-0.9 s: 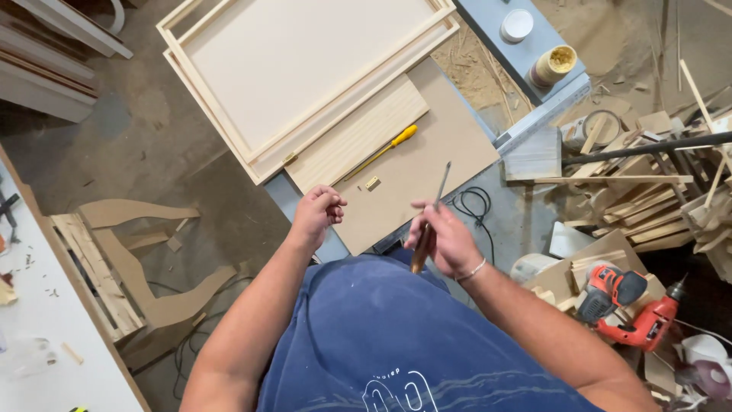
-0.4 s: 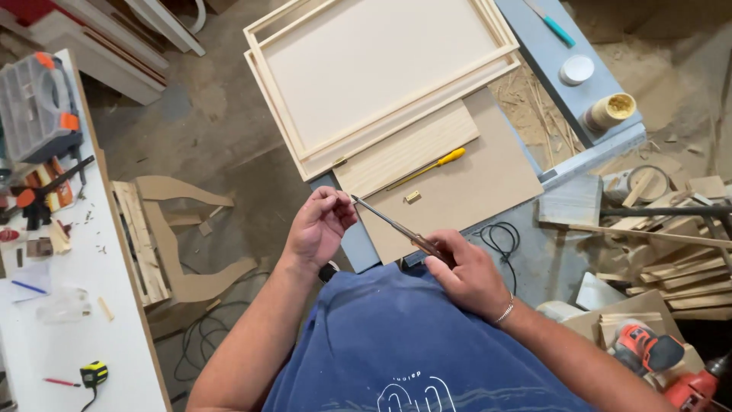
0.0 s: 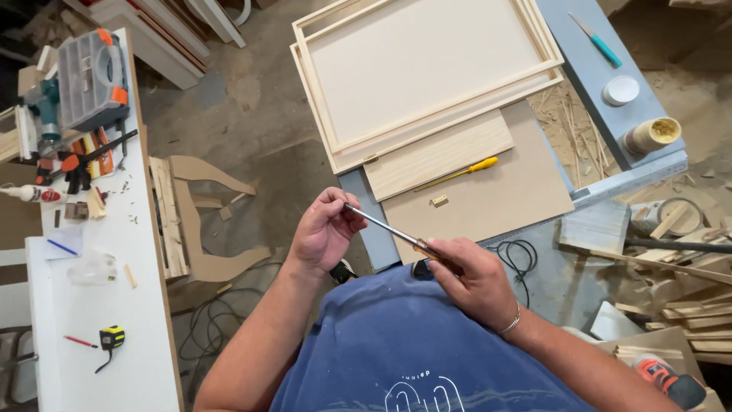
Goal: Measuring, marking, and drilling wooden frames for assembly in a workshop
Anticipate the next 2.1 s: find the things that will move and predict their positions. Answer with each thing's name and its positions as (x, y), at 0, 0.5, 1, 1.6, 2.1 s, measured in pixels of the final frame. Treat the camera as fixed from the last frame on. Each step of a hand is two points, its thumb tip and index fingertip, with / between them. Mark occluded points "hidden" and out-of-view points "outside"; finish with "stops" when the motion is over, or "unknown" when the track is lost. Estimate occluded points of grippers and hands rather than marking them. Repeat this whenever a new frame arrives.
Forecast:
screwdriver with brown handle: (409, 239) (397, 250) (388, 258) (379, 241) (359, 200)
left hand: (338, 204)/(343, 203) (332, 217)/(334, 216) (328, 232)/(328, 235) (314, 224)/(312, 225) (312, 169)/(314, 166)
right hand: (432, 262)/(426, 242) (422, 273)/(416, 254) (414, 281)/(407, 263) (406, 258)/(406, 247) (375, 220)/(380, 207)

